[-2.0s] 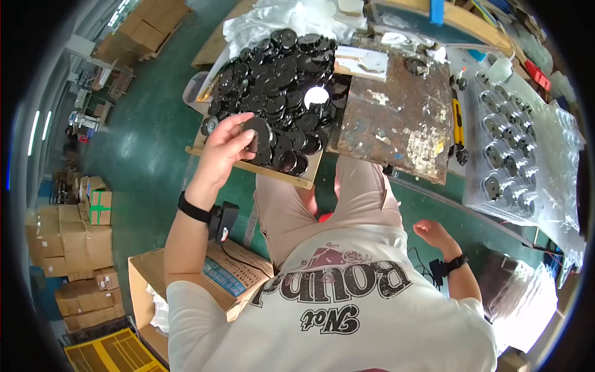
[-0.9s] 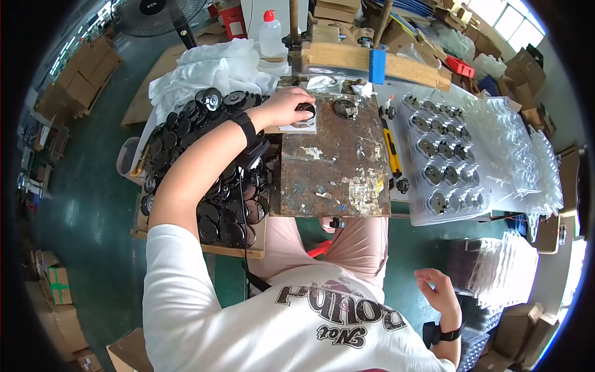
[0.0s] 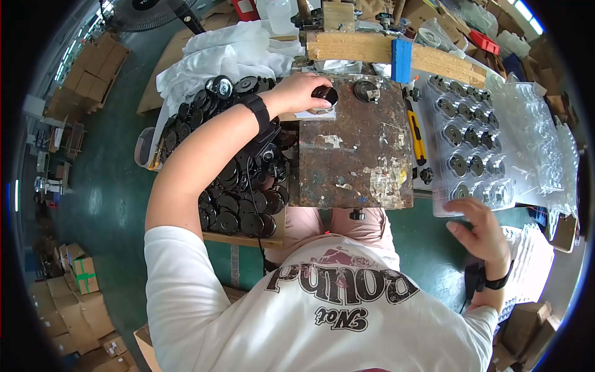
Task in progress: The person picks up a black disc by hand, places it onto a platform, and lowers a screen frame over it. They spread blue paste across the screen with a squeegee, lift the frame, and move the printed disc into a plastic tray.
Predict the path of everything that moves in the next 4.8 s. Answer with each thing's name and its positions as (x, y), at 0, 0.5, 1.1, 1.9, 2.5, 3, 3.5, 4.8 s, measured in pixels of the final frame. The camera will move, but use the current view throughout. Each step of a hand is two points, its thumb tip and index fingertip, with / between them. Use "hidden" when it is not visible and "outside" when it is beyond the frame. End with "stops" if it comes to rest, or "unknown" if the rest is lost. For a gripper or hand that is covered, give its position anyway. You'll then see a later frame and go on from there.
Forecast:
wooden screen frame: (395, 56) (396, 54) (398, 55) (397, 56) (396, 55) (396, 61) (362, 102) (359, 105)
wooden squeegee: (338, 17) (338, 17) (338, 17) (338, 17) (338, 17) (338, 17) (335, 39) (348, 53)
left hand: (325, 103)/(328, 84) (318, 104)/(324, 84) (278, 59)/(295, 57) (319, 103)/(319, 85) (310, 103)/(317, 84) (273, 132)/(277, 107) (316, 149)/(313, 115) (317, 155)/(312, 119)
right hand: (455, 224)/(453, 209) (461, 68)/(456, 49) (460, 69)/(449, 56) (458, 70)/(448, 54) (461, 70)/(449, 54) (459, 78)/(447, 63) (358, 40)/(351, 24) (359, 60)/(355, 47)

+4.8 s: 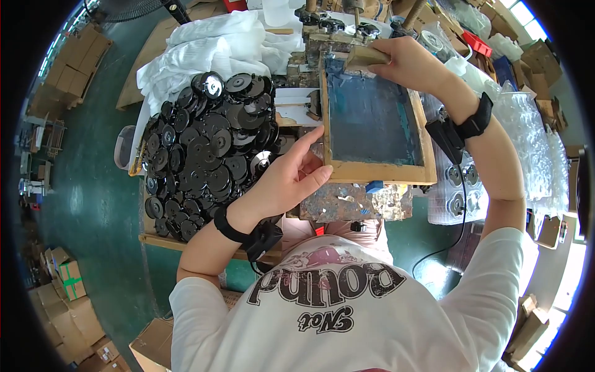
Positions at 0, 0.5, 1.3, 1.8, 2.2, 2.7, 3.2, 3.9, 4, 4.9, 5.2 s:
wooden squeegee: (364, 60) (367, 56) (366, 43) (366, 43) (366, 43) (366, 43) (366, 43) (366, 43) (366, 43) (355, 111) (363, 64)
right hand: (374, 68)/(370, 52) (376, 65)/(371, 50) (416, 36)/(418, 17) (448, 122)/(448, 107) (457, 178)/(446, 150) (444, 190)/(438, 143) (444, 191)/(438, 147) (439, 129)/(432, 109) (415, 83)/(411, 57) (372, 117)/(363, 101) (376, 76)/(369, 58)

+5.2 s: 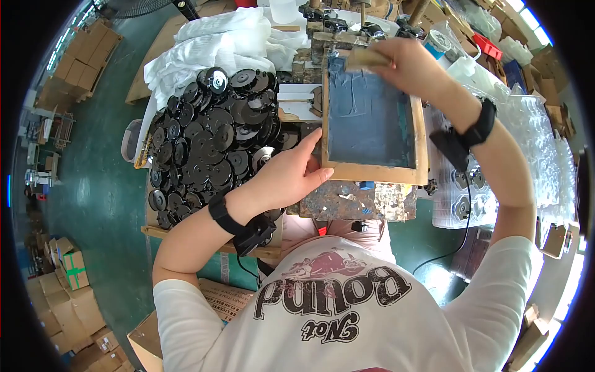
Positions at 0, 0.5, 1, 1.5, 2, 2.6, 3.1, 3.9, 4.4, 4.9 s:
black disc: (317, 100) (317, 100) (321, 97) (342, 109) (360, 194) (369, 221) (406, 200) (493, 181) stops
black disc: hidden hidden hidden hidden hidden hidden hidden hidden (263, 118) (329, 92)
wooden screen frame: (372, 115) (427, 73) stops
wooden squeegee: (366, 60) (371, 17) stops
left hand: (328, 174)/(319, 133) (334, 95)/(347, 46) (256, 133)/(253, 103) (291, 150)/(289, 122) (335, 210)/(344, 181) (352, 244)/(365, 215) (335, 204)/(344, 172) (249, 136)/(251, 119) (260, 127)/(257, 112) (328, 91)/(332, 77)
right hand: (379, 72)/(371, 54) (430, 90)/(429, 82) (313, 104)/(315, 85) (346, 100)/(346, 94) (375, 189)/(357, 166) (392, 220)/(374, 191) (423, 198)/(413, 181) (499, 180)/(500, 175) (504, 159)/(506, 149) (496, 113)/(493, 97)

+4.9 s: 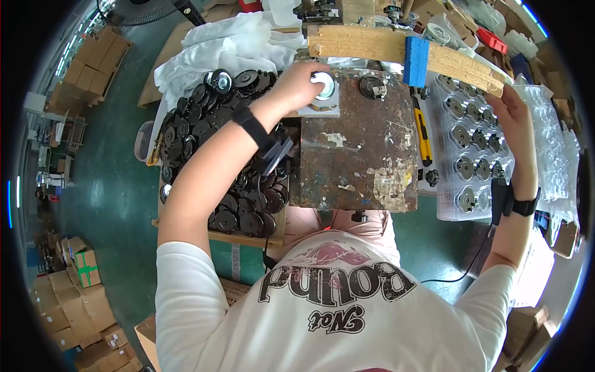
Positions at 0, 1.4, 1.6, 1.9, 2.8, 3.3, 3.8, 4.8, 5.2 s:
black disc: (322, 86) (323, 93) (323, 94) (310, 93) (310, 93) (310, 93) (314, 91) hidden hidden
black disc: hidden hidden hidden hidden hidden hidden (274, 127) (275, 107) (308, 91)
wooden screen frame: (409, 54) hidden (410, 55) (384, 92) (363, 109) (401, 68) (407, 55) stops
wooden squeegee: (358, 11) (358, 11) (358, 11) (358, 11) (343, 95) (357, 15) stops
left hand: (324, 86)/(327, 72) (321, 99)/(328, 82) (314, 99)/(326, 83) (309, 106)/(313, 74) (323, 154)/(316, 115) (306, 88)/(318, 47) (281, 129)/(275, 109) (275, 102)/(277, 90) (312, 81)/(313, 70)

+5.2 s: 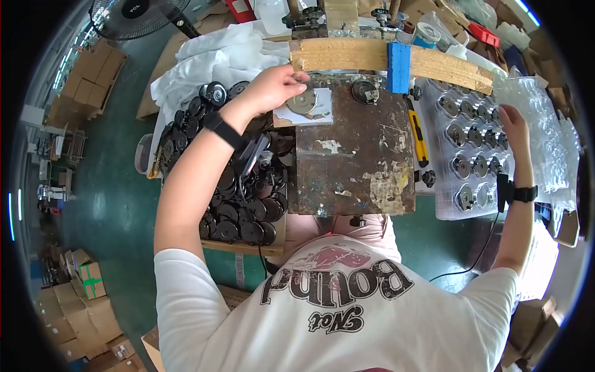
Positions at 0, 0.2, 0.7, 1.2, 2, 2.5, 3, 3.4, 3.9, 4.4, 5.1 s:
black disc: (300, 100) (308, 89) (316, 97) (322, 104) (316, 102) (312, 102) (307, 102) (307, 102) (307, 102) (422, 116) (507, 145)
black disc: (216, 94) (216, 94) (216, 94) (216, 94) (216, 94) (216, 94) (216, 94) (216, 94) (216, 94) (252, 92) (220, 92)
wooden screen frame: (392, 60) (393, 60) (393, 60) (394, 60) (393, 59) (364, 107) (353, 114) (357, 112) (394, 58) stops
wooden squeegee: (341, 17) (341, 17) (341, 17) (341, 17) (341, 17) (341, 17) (336, 94) (346, 54) (341, 18) stops
left hand: (304, 90)/(305, 78) (316, 90)/(315, 80) (316, 100)/(303, 97) (318, 101)/(310, 95) (313, 105)/(317, 88) (306, 128)/(301, 97) (317, 155)/(307, 117) (316, 150)/(307, 112) (276, 91)/(284, 59) (248, 98)/(252, 83) (222, 93)/(223, 81)
right hand: (501, 109)/(500, 106) (486, 97)/(485, 90) (476, 98)/(475, 89) (463, 87)/(463, 82) (459, 61)/(453, 49) (405, 71)/(393, 59) (348, 102)/(342, 88) (356, 56)/(351, 39) (388, 95)/(390, 84) (311, 107)/(312, 94) (510, 154)/(512, 153)

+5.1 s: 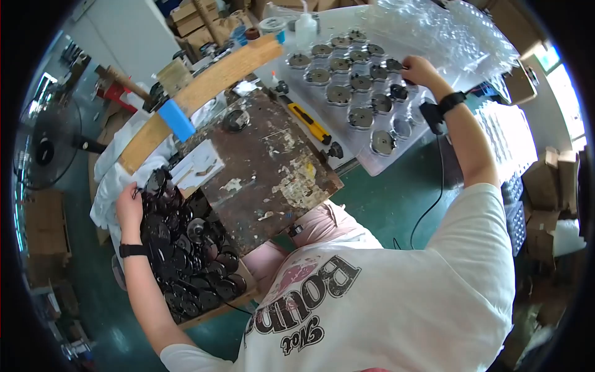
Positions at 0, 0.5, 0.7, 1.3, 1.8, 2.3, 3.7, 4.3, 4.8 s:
black disc: (137, 193) (171, 172) (192, 162) (200, 157) (185, 169) (185, 169) (185, 166) (321, 115) (374, 102)
black disc: hidden hidden hidden (153, 183) (153, 183) (153, 183) (156, 177) (157, 193) (174, 180)
wooden screen frame: (197, 93) (197, 93) (202, 95) (196, 98) (205, 125) (222, 154) (194, 98) stops
wooden squeegee: (174, 76) (174, 76) (174, 76) (174, 76) (174, 76) (196, 117) (175, 75) stops
left hand: (138, 194)/(134, 184) (167, 167)/(166, 153) (190, 153)/(189, 143) (203, 159)/(198, 142) (185, 170)/(180, 145) (217, 197)/(197, 173) (159, 175)/(153, 162) (156, 190)/(149, 180) (176, 178)/(174, 158)
right hand: (404, 71)/(406, 68) (369, 55)/(370, 47) (330, 52)/(328, 44) (291, 52)/(282, 40) (271, 64)/(247, 63) (203, 120)/(192, 114) (190, 168)/(190, 153) (319, 117)/(314, 109) (383, 103)/(379, 99)

